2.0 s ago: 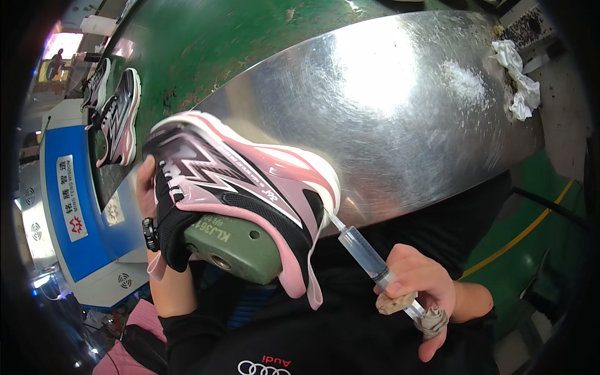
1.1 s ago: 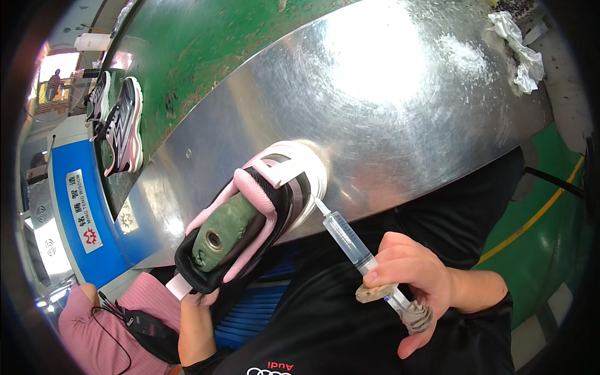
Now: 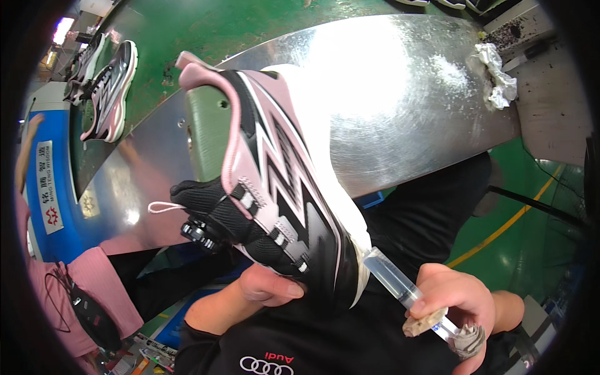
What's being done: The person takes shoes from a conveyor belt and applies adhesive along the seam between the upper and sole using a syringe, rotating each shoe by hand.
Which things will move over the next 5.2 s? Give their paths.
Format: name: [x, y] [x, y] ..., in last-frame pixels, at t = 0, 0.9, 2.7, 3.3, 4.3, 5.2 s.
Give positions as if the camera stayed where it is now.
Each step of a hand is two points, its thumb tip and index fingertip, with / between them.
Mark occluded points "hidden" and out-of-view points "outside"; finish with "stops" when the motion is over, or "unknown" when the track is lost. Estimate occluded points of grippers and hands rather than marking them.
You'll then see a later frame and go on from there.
clear adhesive syringe: [411, 296] [477, 304] [454, 123] [431, 120] [439, 103] [470, 130]
black and pink sneaker: [277, 187] [343, 174] [278, 153] outside stops
black and pink sneaker: [110, 94] [110, 94] [110, 94] [110, 94] [116, 95] [223, 128]
left hand: [285, 290]/[316, 240] [399, 239]/[414, 179] [279, 272]/[276, 223] [312, 6]/[326, 10] [82, 116]/[90, 126] [152, 75]/[166, 81]
right hand: outside/[415, 312] outside/[474, 334] [420, 178]/[450, 119] [392, 162]/[434, 100] [398, 162]/[439, 95] [465, 200]/[470, 121]

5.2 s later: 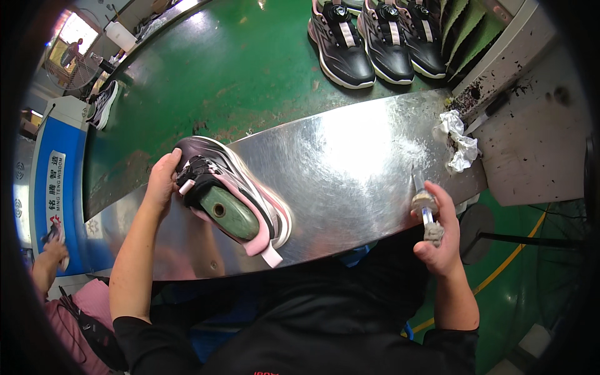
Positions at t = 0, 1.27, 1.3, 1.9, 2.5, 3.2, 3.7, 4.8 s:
clear adhesive syringe: [423, 200] [283, 268] [282, 268] [282, 276] [293, 258] [340, 234] [342, 240] [362, 286]
black and pink sneaker: [232, 195] [272, 237] [273, 237] [272, 235] [272, 233] [260, 223] [247, 211] [250, 214]
left hand: [179, 146]/[188, 151] [217, 265]/[189, 184] [217, 265]/[189, 184] unknown
right hand: [415, 255]/[428, 190] outside/[282, 257] outside/[280, 258] outside/[285, 275] outside/[302, 265] [449, 301]/[362, 237] [444, 298]/[351, 241] [421, 335]/[375, 292]

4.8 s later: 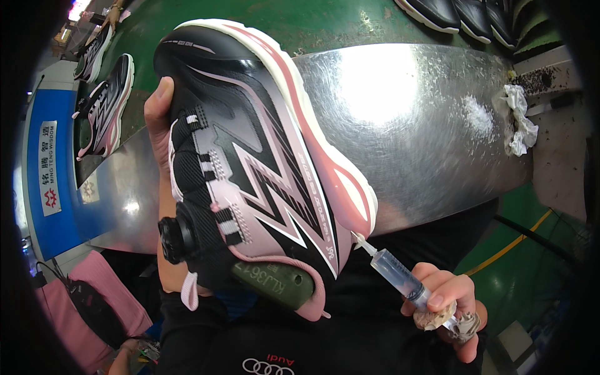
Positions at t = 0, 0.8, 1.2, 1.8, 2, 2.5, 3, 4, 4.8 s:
clear adhesive syringe: [416, 292] [400, 276] [391, 268] [370, 270] [367, 271] [366, 279] [362, 303] [453, 368] [443, 340]
black and pink sneaker: [262, 169] [245, 194] [233, 198] [227, 204] [225, 205] [242, 222] [262, 209] [325, 215] [353, 194]
left hand: [152, 83]/[200, 57] [149, 126]/[186, 108] [143, 170]/[169, 146] [147, 231]/[160, 203] [152, 239]/[162, 210] [191, 283]/[201, 249] [250, 322]/[265, 267] [367, 304]/[396, 276] [411, 281]/[432, 252]
right hand: [470, 358]/[435, 304] [437, 355]/[413, 290] [419, 354]/[402, 284] [388, 356]/[375, 286] [384, 358]/[371, 290] [374, 367]/[370, 297] outside/[363, 327] outside outside/[420, 367]

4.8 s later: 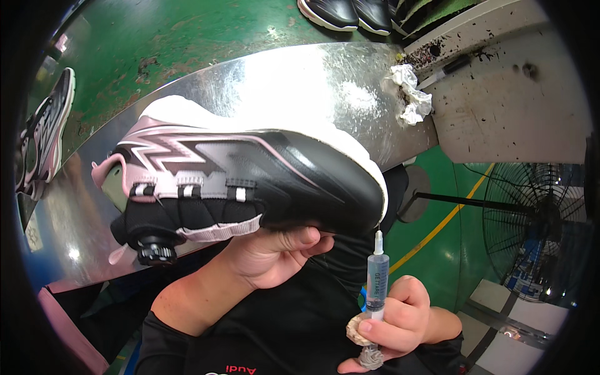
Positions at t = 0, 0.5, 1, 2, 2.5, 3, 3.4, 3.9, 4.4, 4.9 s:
clear adhesive syringe: [376, 298] [362, 295] [358, 297] [362, 176] [370, 133] [376, 134] [380, 144] [350, 177] [323, 173] [318, 176]
black and pink sneaker: [244, 178] [243, 166] [239, 163] [149, 186] [152, 180] [164, 155] [179, 179] [173, 179] stops
left hand: [306, 238]/[317, 208] [302, 224]/[335, 198] [299, 224]/[332, 196] [126, 268]/[133, 239] [104, 247]/[110, 235] [146, 234]/[90, 153] [168, 232]/[134, 168] [160, 233]/[126, 161] [168, 240]/[126, 169] [164, 240]/[126, 169]
right hand: [339, 362]/[359, 328] [323, 339]/[345, 316] [327, 333]/[338, 319] [343, 235]/[361, 181] [352, 186]/[366, 131] [365, 195]/[378, 127] [381, 200]/[386, 137] [438, 163]/[371, 162] [420, 154]/[339, 158] [435, 156]/[327, 159]

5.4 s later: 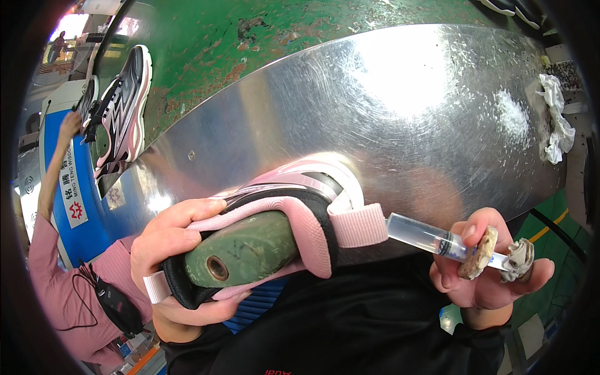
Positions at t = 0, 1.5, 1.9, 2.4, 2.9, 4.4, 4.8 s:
clear adhesive syringe: [449, 246] [516, 170] [520, 161] [512, 156] [508, 148] [523, 204] [549, 286]
black and pink sneaker: [265, 228] [243, 166] outside outside stops
black and pink sneaker: [121, 112] [121, 112] [121, 112] [121, 112] [122, 104] [229, 175] [178, 274]
left hand: [251, 295]/[194, 232] [190, 196]/[148, 118] outside [187, 102]/[178, 92] [144, 120]/[121, 108] [162, 70]/[163, 53] [149, 200]/[135, 99]
right hand: [556, 259]/[466, 233] [463, 252]/[517, 163] [470, 246]/[520, 163] [462, 234]/[509, 152] [471, 203]/[511, 143] [514, 225]/[527, 161] unknown

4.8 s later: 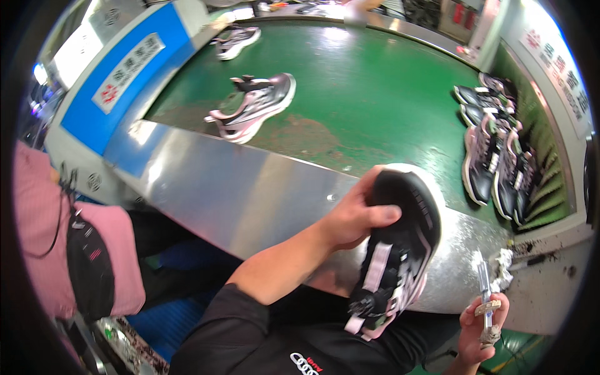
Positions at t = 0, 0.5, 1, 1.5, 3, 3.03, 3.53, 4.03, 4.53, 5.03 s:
clear adhesive syringe: [487, 298] [487, 300] [478, 296] [475, 294] [441, 301] [441, 302] [433, 320] [427, 334] [420, 340] [415, 339]
black and pink sneaker: [401, 246] [401, 261] [400, 264] [399, 255] [407, 227] [407, 227] [395, 237] [393, 249] [391, 254] [376, 259]
left hand: [397, 215]/[405, 176] [386, 271]/[407, 210] [383, 282]/[410, 218] [385, 274]/[406, 207] [357, 177]/[385, 171] [358, 176]/[386, 172] [357, 166]/[380, 168] [364, 167]/[385, 175] [366, 167]/[383, 173] [345, 172]/[362, 178]
right hand: [492, 353]/[496, 291] [545, 332]/[513, 288] [535, 337]/[502, 284] [525, 349]/[500, 287] [478, 354]/[451, 300] [477, 355]/[450, 301] [463, 369]/[444, 323] outside/[438, 338] outside/[430, 345] outside/[424, 345]

